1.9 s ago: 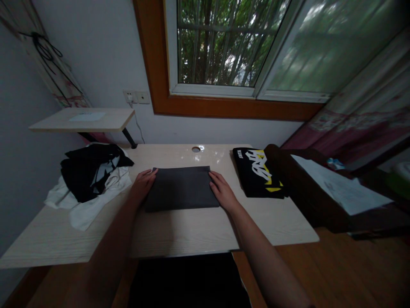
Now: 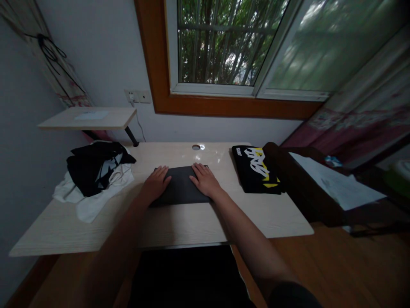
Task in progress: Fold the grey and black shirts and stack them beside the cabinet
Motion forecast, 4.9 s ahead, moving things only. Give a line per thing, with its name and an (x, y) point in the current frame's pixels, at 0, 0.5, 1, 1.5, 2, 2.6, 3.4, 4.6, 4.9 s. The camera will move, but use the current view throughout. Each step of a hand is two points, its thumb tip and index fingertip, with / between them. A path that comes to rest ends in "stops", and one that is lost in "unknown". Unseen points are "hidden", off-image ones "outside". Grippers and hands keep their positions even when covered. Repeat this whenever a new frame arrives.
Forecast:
folded grey shirt: (181, 185) (182, 184) (182, 183) (185, 184) (186, 194) (187, 194) (185, 183) stops
left hand: (169, 178)/(169, 168) (145, 191)/(150, 178) (154, 204)/(165, 192) (150, 196)/(152, 182) (156, 178)/(152, 171) (163, 190)/(153, 173) (158, 203)/(161, 201) (176, 184)/(179, 174) (176, 177)/(174, 166)
right hand: (191, 177)/(192, 166) (220, 189)/(217, 175) (214, 201)/(207, 192) (223, 184)/(220, 180) (213, 169)/(213, 171) (213, 187)/(216, 170) (219, 194)/(215, 192) (198, 177)/(194, 168) (185, 176)/(186, 166)

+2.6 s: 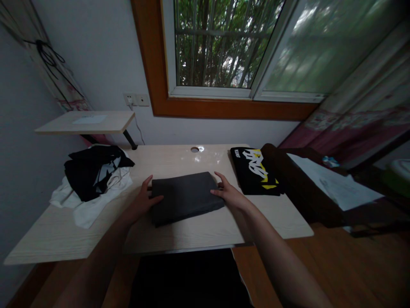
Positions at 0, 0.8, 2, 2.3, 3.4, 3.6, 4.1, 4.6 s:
folded grey shirt: (186, 197) (184, 186) (184, 187) (183, 187) (183, 188) (183, 188) (184, 186) (191, 184)
left hand: (162, 194)/(151, 176) (157, 207)/(160, 204) (175, 187)/(178, 177) (175, 180)/(173, 169) (163, 180)/(161, 171) (161, 179)/(160, 171) (158, 179)/(159, 173) (162, 185)/(165, 185)
right hand: (212, 190)/(215, 173) (218, 196)/(214, 194) (197, 180)/(193, 171) (184, 179)/(185, 169) (211, 192)/(209, 180) (207, 203)/(207, 190) (212, 195)/(209, 190) (219, 173)/(214, 167)

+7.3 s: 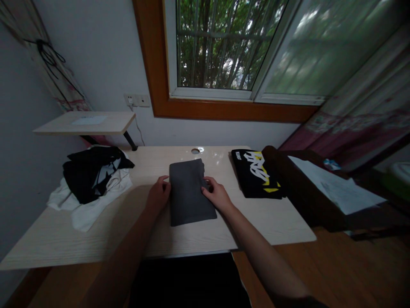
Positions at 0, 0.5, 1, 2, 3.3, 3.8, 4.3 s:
folded grey shirt: (190, 192) (189, 192) (189, 192) (192, 190) (188, 190) (189, 191) (239, 166)
right hand: (203, 189)/(203, 179) (207, 186)/(204, 175) (204, 185)/(200, 179) (205, 187)/(201, 179) (201, 181)/(199, 180) (200, 188)/(199, 174) (245, 161)/(244, 150)

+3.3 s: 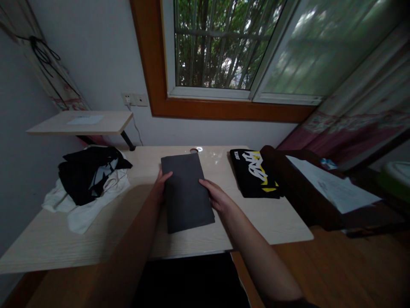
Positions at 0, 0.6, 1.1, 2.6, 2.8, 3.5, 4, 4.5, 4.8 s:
folded grey shirt: (186, 191) (187, 192) (237, 166) (258, 168) stops
left hand: (173, 172)/(169, 164) (177, 172)/(174, 165) (174, 173)/(171, 163) (174, 173)/(172, 165) (175, 173)/(173, 165) (176, 173)/(176, 168) stops
right hand: (200, 181)/(197, 180) (198, 189)/(197, 174) (243, 161)/(242, 150) (262, 163)/(268, 156) (268, 158)/(268, 151) (242, 186)/(237, 179) (242, 181)/(239, 171) (249, 154)/(254, 149) (249, 152)/(253, 150)

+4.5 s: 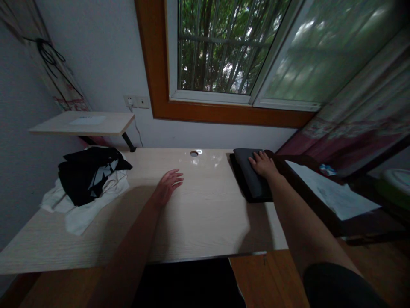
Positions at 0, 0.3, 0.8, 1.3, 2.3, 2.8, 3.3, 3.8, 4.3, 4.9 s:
left hand: (177, 177)/(178, 171) (178, 177)/(179, 171) (177, 177)/(179, 171) (179, 178)/(179, 172) (177, 178)/(178, 171) (177, 176)/(178, 172) (178, 177)/(178, 174) (137, 174)/(139, 170) (121, 176)/(121, 169) (113, 177)/(114, 169)
right hand: (249, 158)/(254, 154) (249, 156)/(253, 154) (240, 156)/(240, 152) (246, 178)/(248, 168) (207, 189)/(204, 181) (209, 189)/(204, 182) stops

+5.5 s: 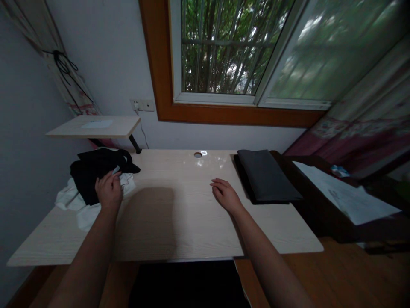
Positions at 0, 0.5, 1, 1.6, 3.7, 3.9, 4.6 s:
black Nike shirt: (101, 174) (101, 174) (101, 174) (107, 172) (195, 180) (192, 179) (190, 180)
left hand: (117, 178)/(120, 174) (117, 179)/(121, 174) (117, 179)/(121, 174) (134, 179)/(137, 172) (142, 182)/(146, 186) (139, 181)/(144, 186) (167, 194)/(168, 198)
right hand: (215, 188)/(210, 186) (215, 188)/(210, 186) (215, 188)/(210, 186) (215, 188)/(209, 185) (241, 178)/(240, 166) (231, 180)/(232, 169) (206, 197)/(203, 193)

